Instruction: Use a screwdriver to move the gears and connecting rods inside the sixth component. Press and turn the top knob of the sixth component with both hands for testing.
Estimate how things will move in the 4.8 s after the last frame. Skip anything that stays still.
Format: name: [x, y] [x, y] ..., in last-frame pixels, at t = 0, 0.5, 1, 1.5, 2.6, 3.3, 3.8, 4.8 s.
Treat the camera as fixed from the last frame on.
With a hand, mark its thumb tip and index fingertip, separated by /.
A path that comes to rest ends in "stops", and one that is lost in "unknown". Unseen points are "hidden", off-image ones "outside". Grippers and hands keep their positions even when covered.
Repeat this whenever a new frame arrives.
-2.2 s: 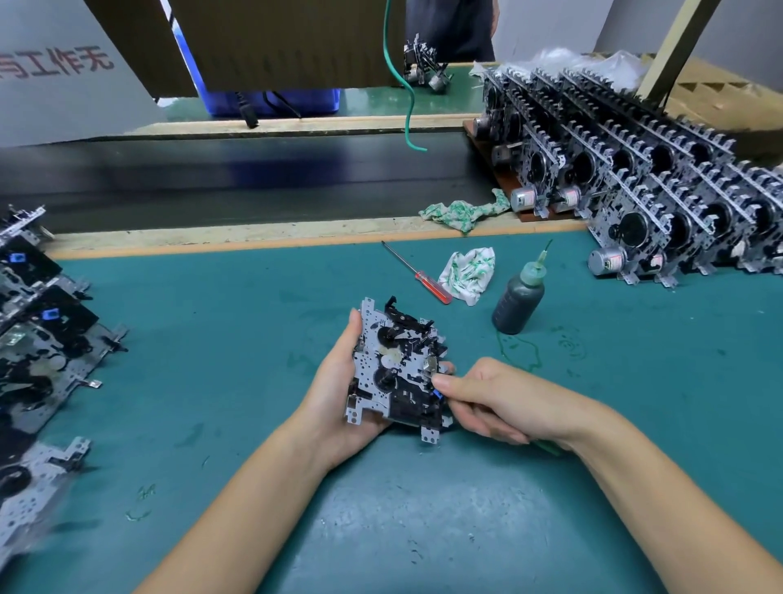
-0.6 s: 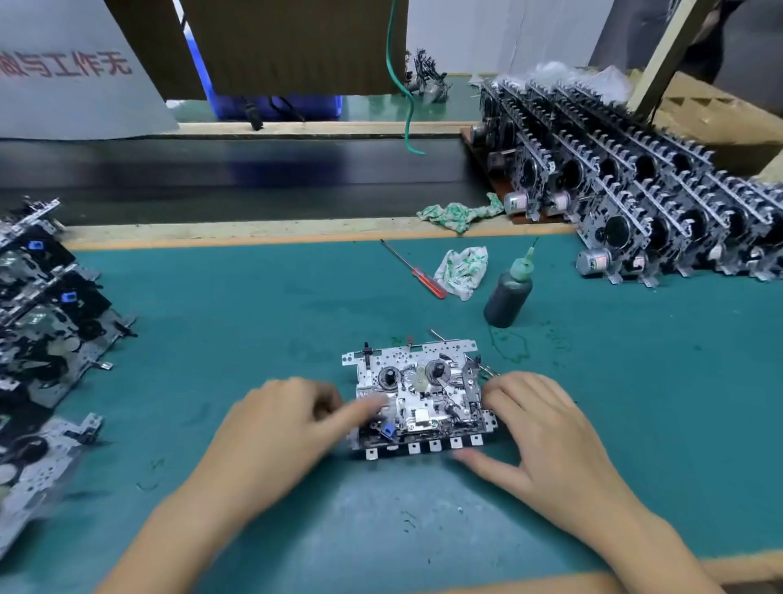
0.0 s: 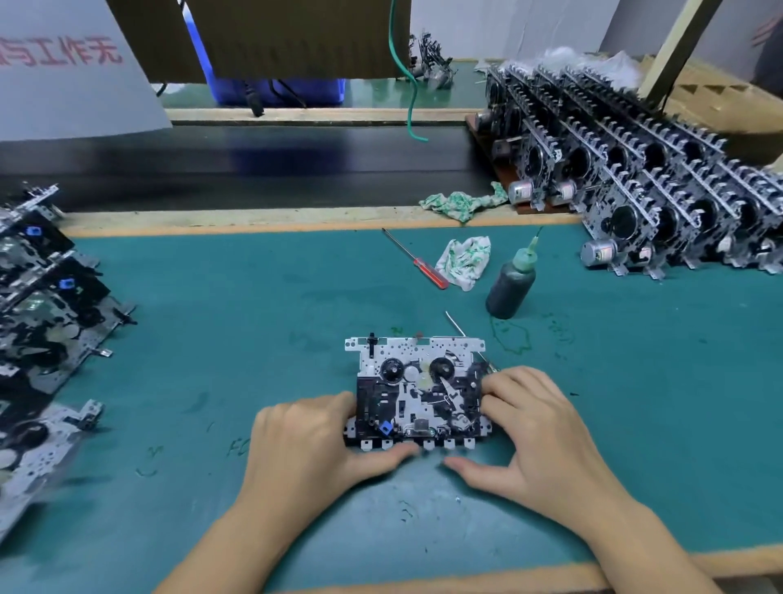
left hand: [417, 450]/[336, 443] [422, 475]/[342, 445] [416, 476]/[341, 450] [412, 475]/[343, 446] [406, 470]/[335, 459] [416, 454]/[338, 461] [432, 489]/[361, 464] [382, 350]/[351, 355]
right hand: [443, 445]/[489, 425] [446, 435]/[497, 426] [443, 442]/[500, 422] [449, 430]/[498, 418] [458, 436]/[501, 426] [446, 462]/[495, 435] [446, 444]/[503, 435] [473, 401]/[510, 401]

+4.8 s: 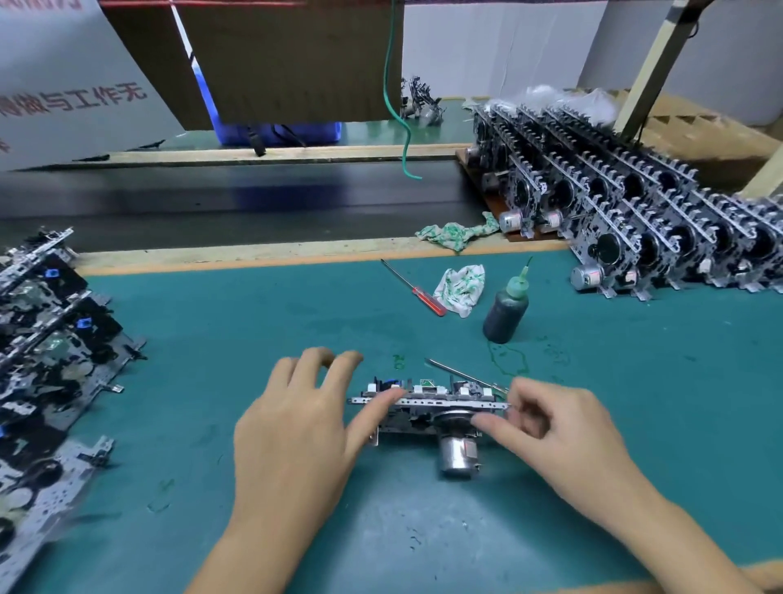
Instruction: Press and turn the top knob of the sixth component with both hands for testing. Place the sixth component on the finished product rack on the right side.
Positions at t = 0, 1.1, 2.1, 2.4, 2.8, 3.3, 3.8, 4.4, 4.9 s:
metal cassette mechanism with motor: [428, 416] [439, 422] [440, 422] [440, 421] [442, 420] [482, 410] outside outside outside
left hand: [388, 379]/[356, 384] [440, 381]/[453, 384] [445, 384]/[464, 382] [448, 381]/[462, 384] [446, 390]/[454, 369] [467, 369]/[454, 372] outside outside outside
right hand: [474, 425]/[510, 424] [482, 443]/[486, 413] [455, 436]/[453, 397] [481, 435]/[499, 417] [477, 379]/[490, 368] [476, 379]/[515, 387] outside outside [779, 267]/outside

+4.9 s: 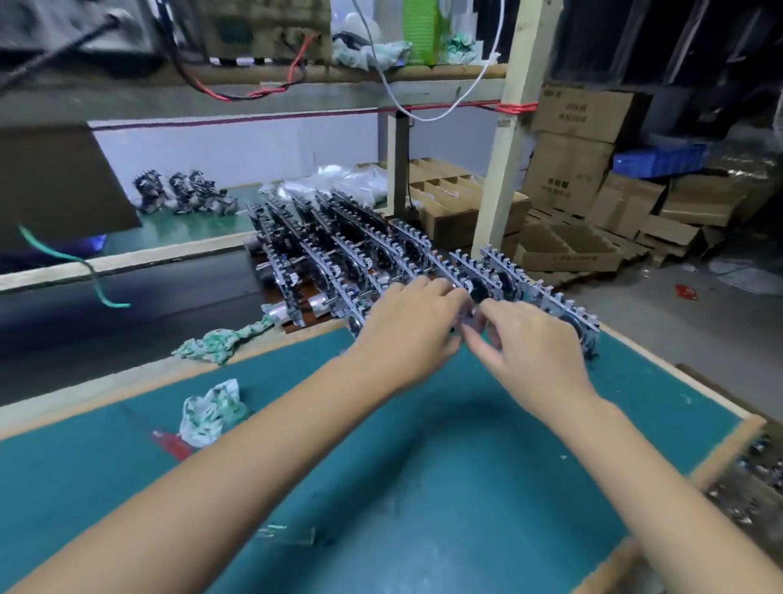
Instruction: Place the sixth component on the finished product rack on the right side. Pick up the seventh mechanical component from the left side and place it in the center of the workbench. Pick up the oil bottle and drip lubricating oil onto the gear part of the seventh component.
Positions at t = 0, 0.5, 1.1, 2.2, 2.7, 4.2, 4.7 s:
dark oil bottle with green nozzle: [242, 440] [242, 440] [242, 440] [242, 440] [242, 440] [80, 588] [90, 591]
left hand: [467, 322]/[473, 295] outside unknown
right hand: [458, 329]/[481, 338] outside outside [155, 539]/[162, 547] [152, 550]/[156, 558] [35, 574]/outside [45, 583]/outside

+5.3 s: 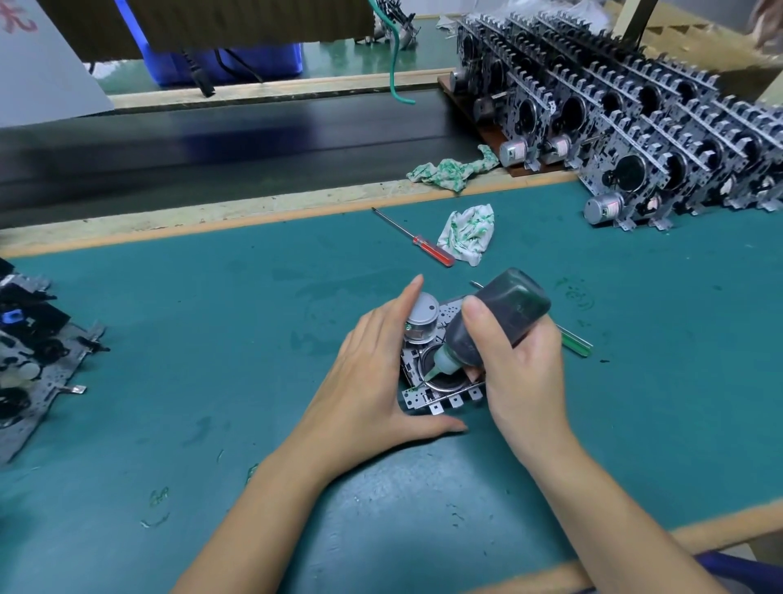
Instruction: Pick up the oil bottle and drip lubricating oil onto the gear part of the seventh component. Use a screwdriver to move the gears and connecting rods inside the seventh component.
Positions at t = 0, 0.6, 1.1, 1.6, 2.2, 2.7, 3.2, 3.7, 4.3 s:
metal cassette mechanism with motor: [445, 358] [470, 352] [438, 323] [430, 325] [422, 328] [447, 329] [441, 350] [433, 354] [419, 345]
green-handled screwdriver: [563, 339] [563, 339] [563, 339] [563, 339] [563, 339] [563, 339] [563, 339] [563, 339] [532, 315]
dark oil bottle with green nozzle: [493, 321] [676, 239] [594, 241] [537, 275] [554, 269] [555, 241] [542, 256] stops
left hand: [473, 432]/[433, 272] [473, 317]/[432, 285] [444, 291]/[438, 318] unknown
right hand: [470, 299]/[470, 323] [685, 201]/[645, 212] [605, 206]/[552, 228] [523, 256]/[492, 264] [533, 255]/[508, 255] [525, 248]/[571, 218] [456, 420]/[423, 269] [488, 466]/[410, 366] [509, 328]/[518, 307]

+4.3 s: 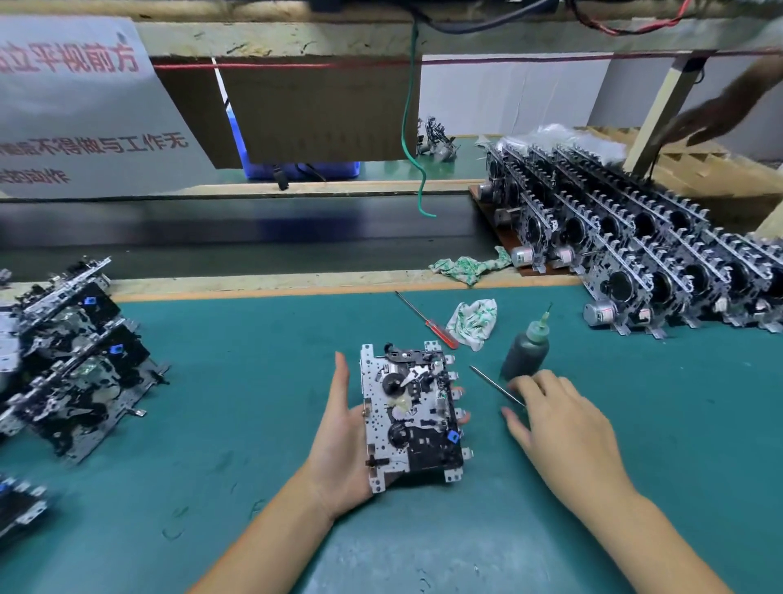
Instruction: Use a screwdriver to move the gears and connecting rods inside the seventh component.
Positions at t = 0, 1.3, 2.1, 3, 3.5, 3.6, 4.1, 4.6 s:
metal cassette mechanism with motor: [412, 414] [408, 417] [415, 417] [411, 402] [418, 453] [426, 453] [438, 443] [447, 441]
green-handled screwdriver: [519, 402] [499, 442] [512, 448] [515, 431] stops
left hand: [349, 350]/[443, 380] [374, 360]/[442, 388] [379, 358]/[436, 383] [348, 348]/[434, 385] [405, 364]/[451, 421] [398, 357]/[438, 441] [454, 515]/[389, 488] [443, 525]/[371, 504]
right hand: [500, 412]/[510, 393] [442, 408]/[466, 456] [443, 414]/[494, 456] [470, 380]/[475, 422] [479, 470]/[473, 414] [482, 484]/[495, 435] [472, 474]/[516, 470] [475, 476]/[519, 470]

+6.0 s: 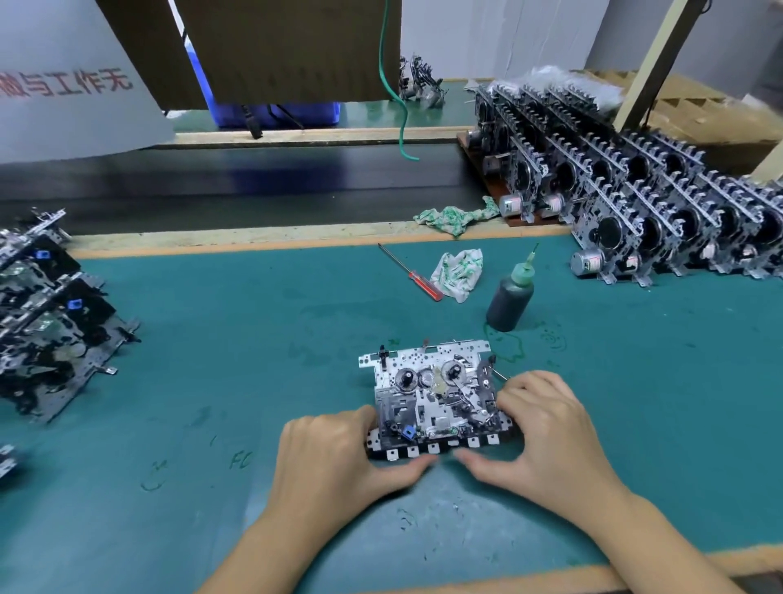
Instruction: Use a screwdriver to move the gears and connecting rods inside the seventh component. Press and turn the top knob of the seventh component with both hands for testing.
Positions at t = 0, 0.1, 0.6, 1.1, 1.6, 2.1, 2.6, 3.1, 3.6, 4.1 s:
metal cassette mechanism with motor: [434, 399] [433, 400] [435, 402] [419, 387] [424, 395] [428, 397] [430, 397] [431, 394] [431, 395] [513, 383]
left hand: [428, 457]/[357, 458] [426, 456]/[353, 456] [433, 454]/[356, 460] [398, 394]/[332, 433] [369, 353]/[347, 434] [410, 351]/[411, 334] [445, 367]/[465, 359] [442, 362]/[465, 359] [435, 369]/[445, 336] [497, 335]/[492, 341]
right hand: [455, 441]/[508, 431] [460, 441]/[512, 434] [458, 440]/[514, 435] [478, 383]/[494, 421] [470, 363]/[499, 425] [463, 390]/[468, 360] [444, 410]/[445, 370] [470, 417]/[489, 399] [449, 378]/[476, 360] [533, 358]/[560, 371]

